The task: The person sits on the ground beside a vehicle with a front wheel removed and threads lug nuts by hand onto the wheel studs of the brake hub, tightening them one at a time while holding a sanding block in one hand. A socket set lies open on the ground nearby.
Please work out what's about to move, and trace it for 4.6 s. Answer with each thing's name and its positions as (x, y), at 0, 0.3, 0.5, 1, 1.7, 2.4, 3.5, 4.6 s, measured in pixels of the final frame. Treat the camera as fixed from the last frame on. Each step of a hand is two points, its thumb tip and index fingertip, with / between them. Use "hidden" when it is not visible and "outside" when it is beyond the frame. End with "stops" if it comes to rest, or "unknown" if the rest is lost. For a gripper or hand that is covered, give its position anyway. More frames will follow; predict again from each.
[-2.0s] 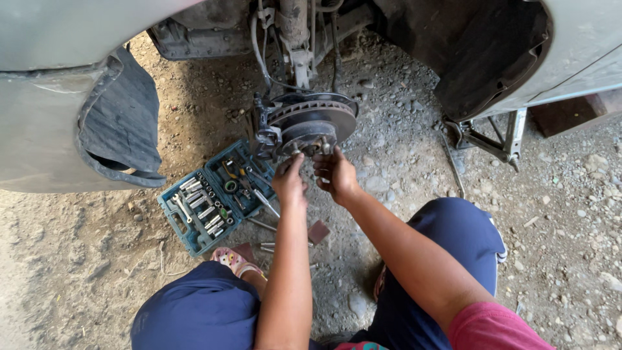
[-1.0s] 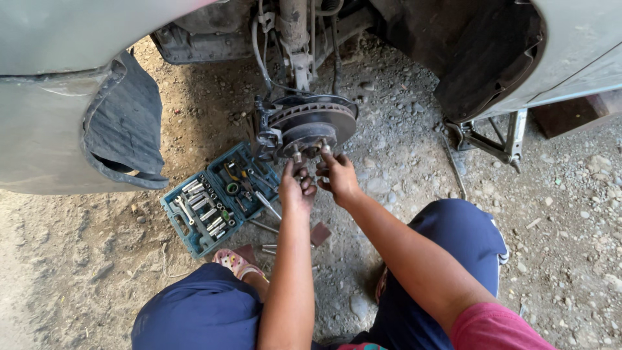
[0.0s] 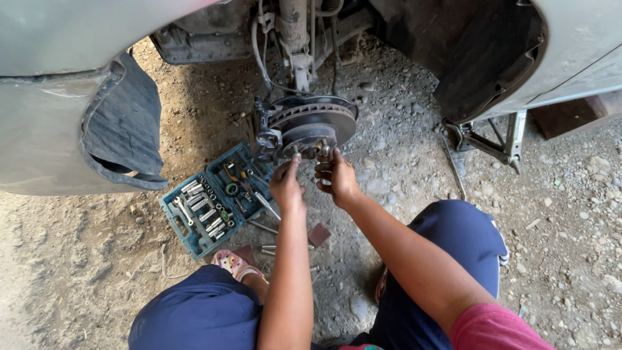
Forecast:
left hand: (294, 150)/(293, 156) (288, 152)/(303, 156) (295, 151)/(291, 156) (297, 149)/(291, 150) (290, 153)/(304, 159) (290, 164)/(301, 168) (302, 220)/(303, 223) (302, 149)/(289, 154)
right hand: (336, 150)/(324, 160) (335, 150)/(321, 160) (329, 151)/(322, 158) (330, 151)/(322, 158) (331, 149)/(323, 158) (327, 146)/(318, 156) (323, 146)/(331, 154) (319, 145)/(331, 149)

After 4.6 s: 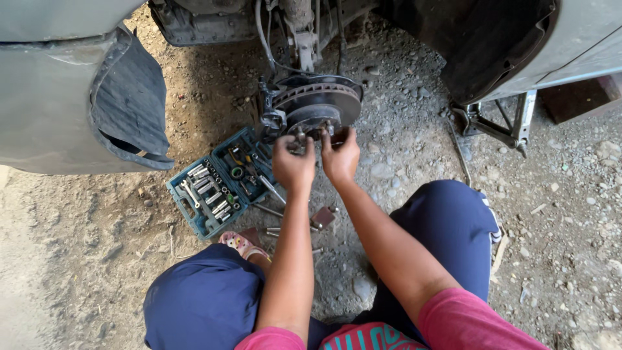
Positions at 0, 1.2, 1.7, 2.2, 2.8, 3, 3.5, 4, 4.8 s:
left hand: (307, 132)/(293, 137) (297, 134)/(296, 140) (299, 131)/(291, 134) (299, 124)/(296, 127) (294, 133)/(295, 136) (295, 131)/(311, 134) (305, 127)/(290, 133) (305, 127)/(292, 130) (298, 125)/(304, 140)
right hand: (323, 128)/(335, 133) (335, 123)/(330, 134) (326, 126)/(325, 135) (336, 125)/(327, 135) (325, 130)/(332, 137) stops

